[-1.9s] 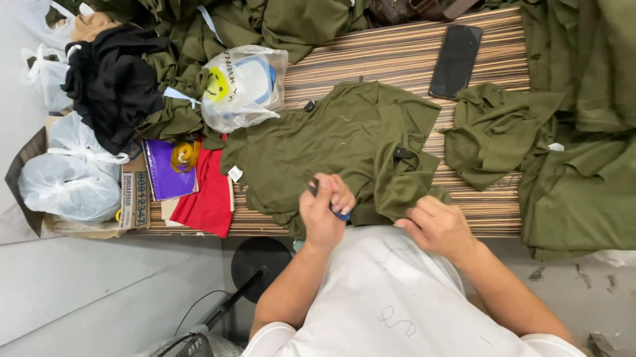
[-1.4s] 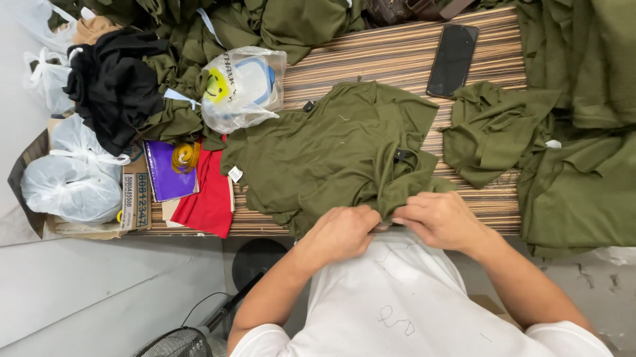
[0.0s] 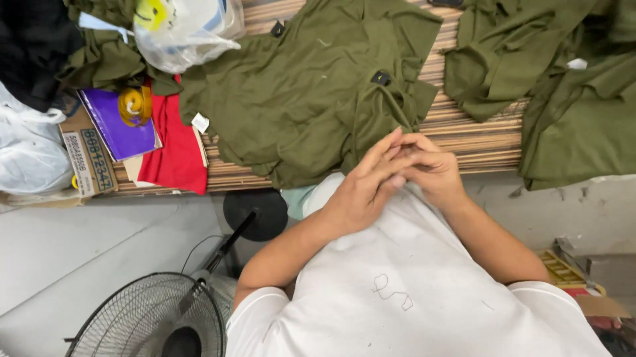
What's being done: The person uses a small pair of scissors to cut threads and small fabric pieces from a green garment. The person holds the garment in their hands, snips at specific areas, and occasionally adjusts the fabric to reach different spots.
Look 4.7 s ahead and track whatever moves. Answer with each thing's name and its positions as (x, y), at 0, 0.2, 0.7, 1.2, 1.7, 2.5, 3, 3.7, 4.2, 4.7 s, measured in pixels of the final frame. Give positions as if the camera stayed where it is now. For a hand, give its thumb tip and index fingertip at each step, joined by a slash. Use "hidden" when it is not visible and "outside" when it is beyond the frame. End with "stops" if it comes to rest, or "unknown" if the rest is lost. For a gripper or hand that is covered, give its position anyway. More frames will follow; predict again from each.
small blue-handled thread scissors: hidden (334, 152) (337, 145) (292, 142) (311, 135) (308, 117) (372, 154) (371, 148) (369, 144) (370, 149)
left hand: (396, 174)/(413, 154) (347, 140)/(366, 143) (361, 139)/(345, 144) (305, 124)/(303, 124) (325, 132)/(328, 128) (320, 114)/(319, 99) (375, 163)/(366, 129) stops
right hand: (398, 171)/(397, 167) (460, 166)/(458, 168) (484, 201)/(490, 193) (416, 107)/(416, 109) (383, 114)/(379, 78) (384, 138)/(381, 128) (389, 138)/(381, 130) stops

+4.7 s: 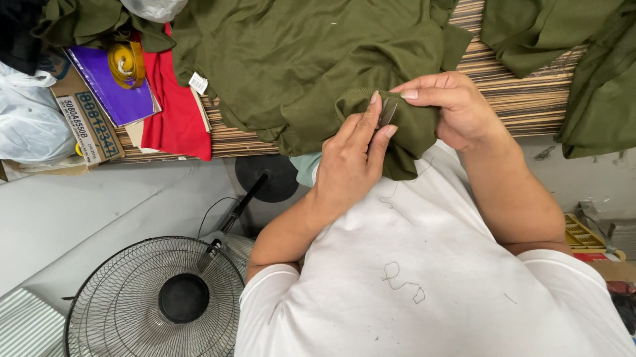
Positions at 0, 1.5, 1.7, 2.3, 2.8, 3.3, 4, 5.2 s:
small blue-handled thread scissors: (385, 117) (367, 137) (373, 129) (281, 149) (343, 112) (362, 94) (280, 86) (312, 102)
left hand: (390, 130)/(378, 96) (386, 127)/(371, 93) (390, 127)/(375, 94) (313, 130)/(285, 101) (361, 104)/(362, 90) (381, 89)/(384, 89) (307, 71)/(310, 82) (338, 103)/(332, 109)
right hand: (409, 97)/(394, 92) (386, 113)/(384, 106) (389, 113)/(392, 110) (403, 107)/(397, 106) (392, 115)/(387, 97) (388, 122)/(385, 109) (401, 103)/(395, 95) (468, 40)/(469, 45)

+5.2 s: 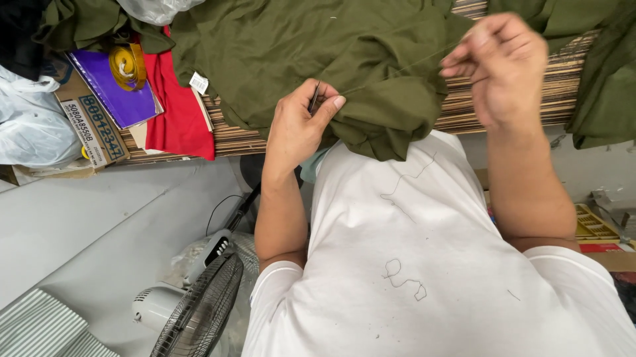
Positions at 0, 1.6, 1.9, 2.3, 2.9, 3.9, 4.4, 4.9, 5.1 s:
small blue-handled thread scissors: (314, 99) (312, 76) (316, 80) (381, 72) (390, 63) (366, 60) (318, 107) (351, 106) (363, 106)
left hand: (341, 99)/(334, 106) (335, 78)/(323, 78) (335, 78)/(318, 33) (378, 81)/(380, 47) (377, 79)/(389, 51) (384, 62)/(376, 52) (350, 97)/(344, 102) (326, 87)/(329, 58) (375, 118)/(362, 69)

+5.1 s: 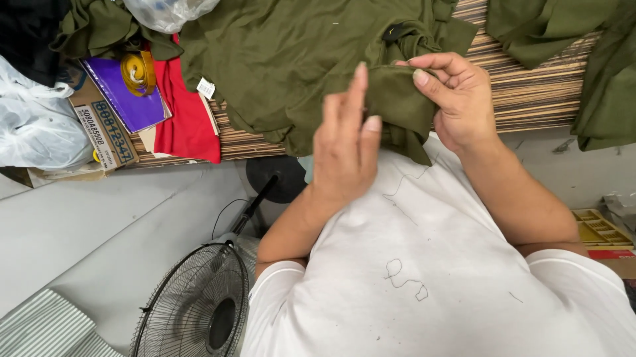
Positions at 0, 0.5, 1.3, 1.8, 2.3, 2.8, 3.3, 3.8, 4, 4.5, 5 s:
small blue-handled thread scissors: (362, 108) (392, 107) (393, 104) (395, 105) (397, 104) (393, 101) (388, 112) (397, 126) (398, 123) (359, 120) (344, 90)
left hand: (373, 119)/(359, 71) (403, 116)/(388, 78) (401, 116)/(390, 79) (403, 117)/(391, 80) (401, 118)/(391, 80) (396, 115)/(388, 80) (401, 116)/(387, 86) (404, 126)/(402, 98) (395, 126)/(401, 98) (381, 114)/(374, 79) (362, 77)/(373, 65)
right hand: (414, 75)/(415, 63) (419, 84)/(421, 70) (419, 83)/(419, 74) (418, 83)/(419, 74) (418, 83)/(419, 74) (415, 86)/(417, 77) (403, 99)/(411, 80) (400, 99)/(396, 87) (400, 100)/(393, 90) (402, 97)/(400, 84) (399, 104)/(395, 91)

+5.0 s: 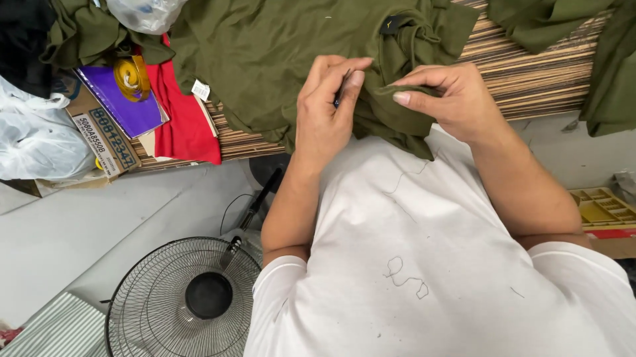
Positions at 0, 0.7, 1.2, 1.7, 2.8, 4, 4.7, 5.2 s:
small blue-handled thread scissors: (340, 91) (354, 93) (375, 102) (376, 100) (359, 115) (335, 97) (379, 116) (380, 114)
left hand: (357, 77)/(369, 64) (373, 82)/(376, 73) (378, 97)/(376, 96) (378, 101)/(375, 105) (387, 112)/(380, 126) (351, 81)/(357, 88) (390, 122)/(378, 95) (394, 122)/(379, 97)
right hand: (398, 100)/(393, 87) (393, 102)/(392, 94) (388, 102)/(388, 92) (386, 94)/(392, 96) (399, 125)/(397, 121) (418, 63)/(411, 63) (415, 85)/(401, 78) (417, 90)/(400, 83)

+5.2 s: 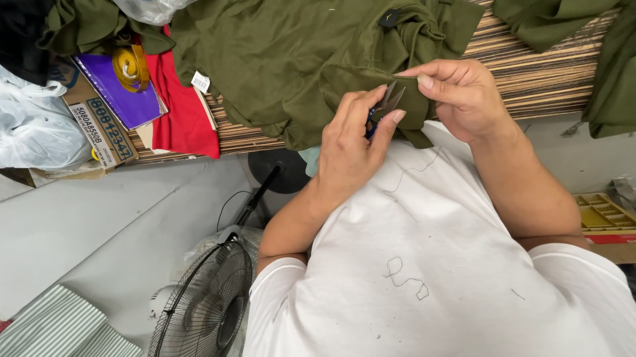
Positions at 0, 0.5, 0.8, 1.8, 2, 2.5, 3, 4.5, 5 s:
small blue-handled thread scissors: (383, 107) (384, 106) (383, 106) (388, 113) (385, 112) (383, 114) (383, 114) (297, 139) (358, 83)
left hand: (397, 116)/(383, 89) (398, 115)/(384, 89) (397, 113)/(384, 88) (401, 115)/(387, 101) (398, 116)/(386, 95) (395, 116)/(382, 99) (395, 116)/(382, 99) (331, 133)/(305, 115) (369, 90)/(363, 69)
right hand: (420, 83)/(403, 76) (422, 84)/(403, 75) (420, 84)/(404, 76) (402, 93)/(401, 89) (405, 96)/(398, 89) (407, 94)/(398, 87) (404, 96)/(396, 86) (448, 91)/(434, 79) (473, 49)/(465, 47)

